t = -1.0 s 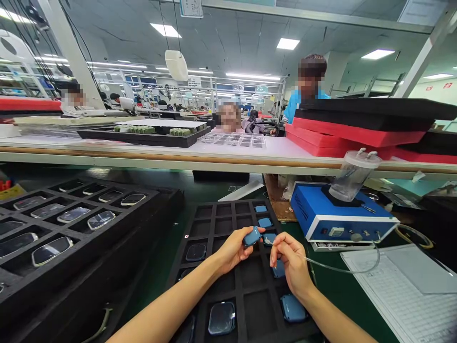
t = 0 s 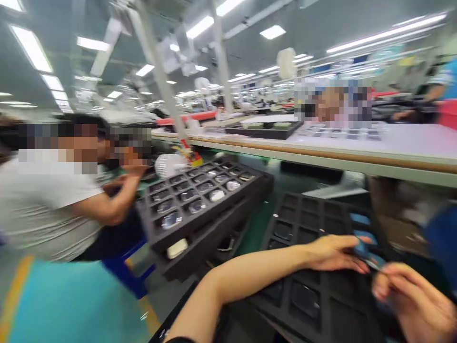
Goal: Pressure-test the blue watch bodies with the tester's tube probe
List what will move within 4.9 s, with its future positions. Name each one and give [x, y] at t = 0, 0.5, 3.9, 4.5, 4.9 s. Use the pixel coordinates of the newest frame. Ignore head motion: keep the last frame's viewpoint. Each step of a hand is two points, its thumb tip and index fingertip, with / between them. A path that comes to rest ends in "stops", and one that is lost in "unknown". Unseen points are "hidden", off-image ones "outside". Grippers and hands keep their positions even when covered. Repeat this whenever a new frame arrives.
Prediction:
blue watch body: [361, 251] [369, 251] hidden hidden [370, 259]
clear tube probe: [390, 266] [393, 267] hidden hidden [382, 274]
left hand: [360, 241]/[374, 244] [368, 241]/[383, 249] unknown

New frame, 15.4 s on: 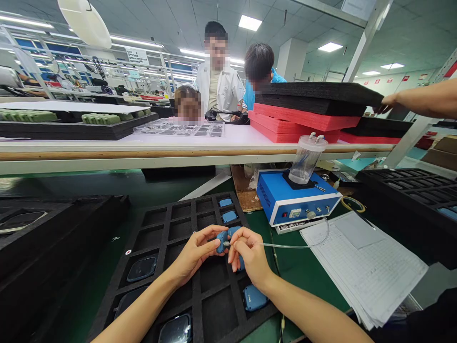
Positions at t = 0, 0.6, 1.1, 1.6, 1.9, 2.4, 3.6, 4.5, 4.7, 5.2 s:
blue watch body: [221, 241] [209, 254] [223, 320] [220, 325] stops
blue watch body: [175, 331] [175, 331] [175, 336] [175, 342] outside [192, 259] [200, 248] [216, 255] [216, 253] [209, 249]
clear tube probe: [231, 243] [248, 232] [247, 235] [241, 236] [241, 239] [242, 237] [238, 242] [243, 230] [232, 233] [244, 225]
left hand: [222, 241]/[227, 231] [211, 248]/[220, 240] [220, 318]/[237, 312] [189, 334]/[193, 328] outside/[186, 342] [184, 267]/[202, 236] [196, 234]/[213, 227] [221, 241]/[232, 241] [221, 240]/[232, 238] [210, 244]/[222, 233]
right hand: [233, 244]/[232, 245] [252, 233]/[252, 235] [248, 236]/[249, 237] [246, 237]/[246, 238] [244, 237]/[245, 239] [243, 236]/[243, 239] [242, 241]/[241, 246] [239, 229]/[243, 218] [216, 252]/[222, 227] [240, 226]/[244, 222]

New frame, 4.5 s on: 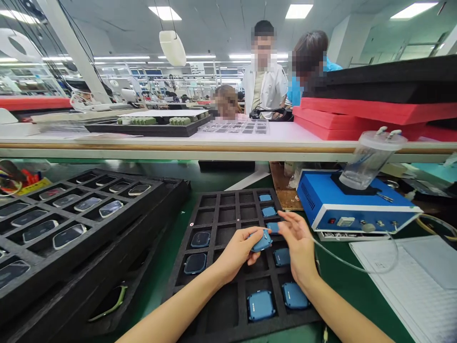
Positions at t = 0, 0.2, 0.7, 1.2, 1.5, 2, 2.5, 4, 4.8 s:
blue watch body: [261, 241] [262, 239] [255, 235] [252, 234] [257, 244] [258, 241] [259, 242] [263, 246] [263, 246]
clear tube probe: [287, 225] [277, 225] [288, 220] [279, 235] [272, 243] [269, 242] [267, 242] [270, 244] [270, 245]
left hand: [267, 230]/[275, 232] [268, 229]/[276, 229] [256, 230]/[266, 223] [250, 218]/[261, 215] [253, 223]/[267, 234] [255, 222]/[269, 239] [258, 224]/[267, 241] [265, 231]/[269, 246] [265, 231]/[270, 247]
right hand: [284, 222]/[287, 213] [262, 239]/[266, 218] [284, 220]/[287, 217] [283, 232]/[283, 235] [274, 242]/[277, 244] [271, 242]/[273, 244] [270, 241]/[271, 243] [273, 247]/[270, 241] [272, 248]/[269, 242]

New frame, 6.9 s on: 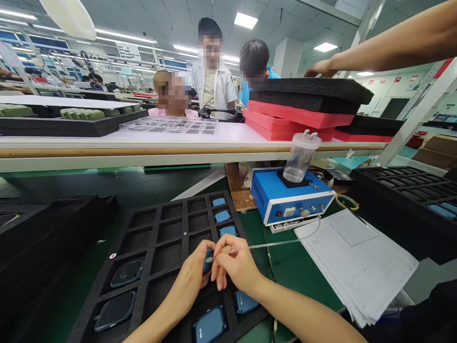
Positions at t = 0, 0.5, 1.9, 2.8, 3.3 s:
blue watch body: [208, 261] [208, 261] [208, 261] [199, 259] [199, 265]
clear tube probe: [216, 257] [216, 258] [216, 258] [235, 237] [234, 245]
left hand: [209, 243]/[220, 254] [209, 242]/[220, 254] [209, 243]/[220, 257] [210, 249]/[216, 242] [206, 272]/[213, 259]
right hand: [218, 260]/[215, 255] [219, 261]/[215, 255] [219, 260]/[216, 254] [237, 238]/[239, 240] [232, 241]/[235, 243]

